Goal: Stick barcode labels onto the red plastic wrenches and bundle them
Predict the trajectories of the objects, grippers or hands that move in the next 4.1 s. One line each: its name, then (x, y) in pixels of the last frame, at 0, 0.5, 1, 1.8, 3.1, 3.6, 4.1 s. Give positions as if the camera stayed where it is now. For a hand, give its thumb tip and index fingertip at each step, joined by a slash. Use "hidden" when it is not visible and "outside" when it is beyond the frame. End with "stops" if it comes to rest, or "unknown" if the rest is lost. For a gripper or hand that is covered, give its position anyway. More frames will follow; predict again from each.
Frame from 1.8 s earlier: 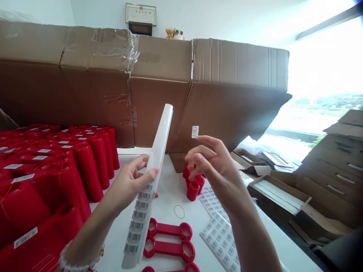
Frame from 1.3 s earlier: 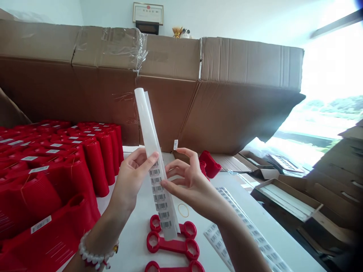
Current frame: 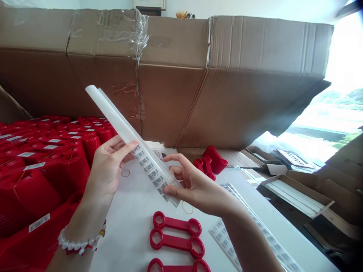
white barcode label backing strip: (135, 145) (149, 161) (160, 171) (183, 150) (231, 137) (180, 147) (170, 151)
stack of red plastic wrenches: (177, 224) (177, 224) (177, 224) (177, 224) hidden (165, 180) (155, 177)
small barcode sticker: (160, 156) (161, 169) (150, 188) (156, 166) hidden (164, 157) hidden
left hand: (142, 139)/(138, 139) (154, 149)/(145, 143) (169, 159)/(158, 151) (158, 158)/(154, 167) unknown
right hand: (162, 188)/(161, 163) (169, 172)/(167, 173) (158, 191)/(160, 193) (176, 160)/(176, 162) (223, 149)/(233, 131) (177, 162)/(166, 158) (158, 169)/(160, 166)

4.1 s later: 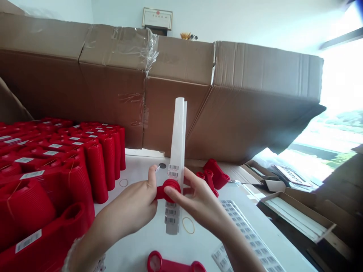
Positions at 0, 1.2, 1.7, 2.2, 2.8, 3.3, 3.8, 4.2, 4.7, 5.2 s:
white barcode label backing strip: (176, 165) (219, 149) (222, 146) (232, 148) (227, 136) (236, 140) (207, 145) (213, 141) (222, 143) (223, 137)
stack of red plastic wrenches: (160, 193) (185, 173) (186, 174) (186, 174) (185, 169) (179, 166) (174, 168) (175, 169) (184, 165) (182, 168)
small barcode sticker: hidden (172, 174) (173, 175) (172, 174) (171, 169) (169, 167) (169, 169) (165, 169) (177, 167) (172, 171)
right hand: (164, 184)/(165, 180) (197, 163)/(194, 167) (197, 165)/(193, 167) (198, 166)/(194, 164) (193, 162)/(193, 164) (198, 159)/(189, 162) (194, 163)/(187, 173) (193, 164)/(185, 172) (207, 158)/(196, 163) (200, 162)/(192, 165)

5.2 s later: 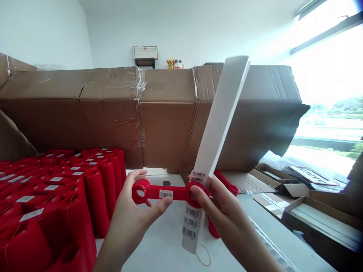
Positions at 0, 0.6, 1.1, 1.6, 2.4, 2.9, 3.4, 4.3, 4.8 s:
white barcode label backing strip: (207, 155) (203, 158) (211, 160) (204, 165) (150, 185) (149, 182) (149, 172) (184, 167) (191, 170)
stack of red plastic wrenches: (167, 193) (170, 197) (178, 208) (176, 206) (159, 241) (149, 261) (155, 235) (174, 199) (183, 201)
small barcode sticker: (166, 194) (171, 199) (184, 214) hidden hidden hidden hidden (202, 223) hidden
small barcode sticker: hidden hidden hidden hidden hidden hidden hidden (146, 168) (174, 182)
small barcode sticker: hidden hidden hidden hidden hidden hidden hidden (141, 163) (165, 172)
left hand: (170, 188)/(146, 172) (172, 191)/(155, 188) (142, 191)/(147, 188) (145, 188)/(150, 192) (161, 194)/(162, 202) (150, 178)/(151, 192) (155, 184)/(153, 188) (167, 209)/(143, 170) (177, 224)/(165, 180)
right hand: (189, 183)/(185, 185) (193, 192)/(190, 194) (202, 188)/(198, 196) (206, 197)/(202, 205) unknown

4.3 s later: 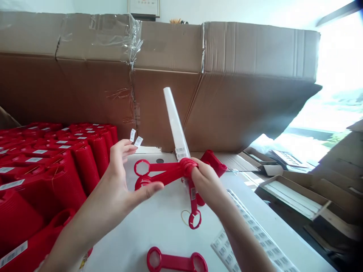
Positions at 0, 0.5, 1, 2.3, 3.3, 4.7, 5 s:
white barcode label backing strip: (180, 144) (187, 146) (175, 155) (180, 156) (186, 144) stops
stack of red plastic wrenches: (167, 173) (176, 174) (178, 179) (171, 177) (175, 184) (178, 186) (178, 187)
small barcode sticker: (138, 141) (169, 156) hidden (159, 167) (170, 185) (173, 189) (172, 188)
small barcode sticker: (133, 135) (160, 146) (155, 148) (123, 138) (145, 145) (149, 151) (150, 151)
left hand: (159, 181)/(136, 143) (168, 195)/(159, 153) (167, 188)/(159, 159) (160, 179)/(130, 148) (165, 178)/(145, 157) (168, 180)/(150, 159) (165, 178)/(147, 162)
right hand: (189, 167)/(184, 174) (196, 165)/(195, 174) (188, 169)/(190, 178) (190, 181)/(187, 180) (199, 184)/(201, 193) (202, 185)/(195, 193) (203, 187)/(201, 197)

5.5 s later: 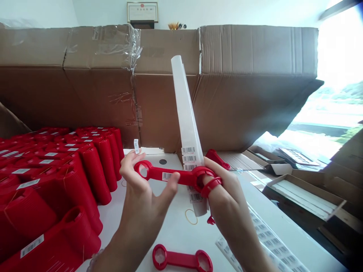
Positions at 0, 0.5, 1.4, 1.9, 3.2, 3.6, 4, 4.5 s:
white barcode label backing strip: (189, 138) (193, 133) (196, 123) (181, 145) (175, 153) (175, 152) (177, 151) (176, 139)
stack of red plastic wrenches: (172, 176) (174, 172) (183, 189) (178, 175) (175, 186) (177, 186) (173, 176) (170, 174)
small barcode sticker: (137, 146) (130, 144) (130, 147) (149, 162) (170, 188) (170, 188) (169, 176) (165, 173)
left hand: (171, 170)/(142, 152) (152, 160)/(133, 158) (153, 208)/(130, 159) (150, 166)/(142, 170) (171, 182)/(167, 198) (170, 180)/(164, 196) (162, 167)/(143, 175) (154, 165)/(149, 159)
right hand: (200, 174)/(199, 185) (201, 170)/(200, 178) (201, 168)/(203, 175) (204, 177)/(195, 179) (201, 182)/(190, 189) (201, 183)/(193, 191) (195, 176)/(190, 182) (192, 177)/(189, 183)

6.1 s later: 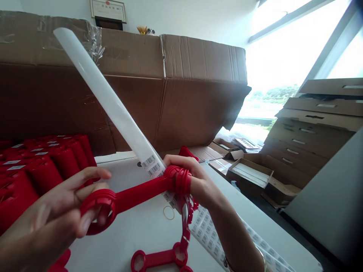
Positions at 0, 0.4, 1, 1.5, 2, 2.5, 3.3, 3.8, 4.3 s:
white barcode label backing strip: (136, 141) (112, 162) (117, 150) (115, 148) (146, 140) (137, 134) (135, 136) (134, 136) (144, 130)
stack of red plastic wrenches: (142, 193) (124, 212) (118, 201) (121, 196) (143, 172) (143, 180) (141, 183) (140, 183) (140, 170)
small barcode sticker: hidden hidden hidden hidden (131, 190) (133, 184) (132, 185) (132, 185) (139, 170)
small barcode sticker: hidden hidden hidden hidden (125, 230) (121, 238) (121, 237) (123, 231) (70, 157)
left hand: (100, 189)/(107, 176) (117, 179)/(120, 172) (117, 165)/(115, 169) (119, 166)/(116, 170) (125, 180)/(121, 198) (128, 180)/(123, 191) (128, 174)/(124, 188) (130, 177)/(125, 190) (95, 163)/(66, 161)
right hand: (167, 176)/(166, 182) (154, 194)/(147, 206) (143, 198)/(142, 201) (150, 206)/(144, 199) (165, 170)/(158, 169) (163, 178)/(157, 177) (160, 182)/(156, 178) (159, 183)/(155, 182) (163, 168)/(156, 169)

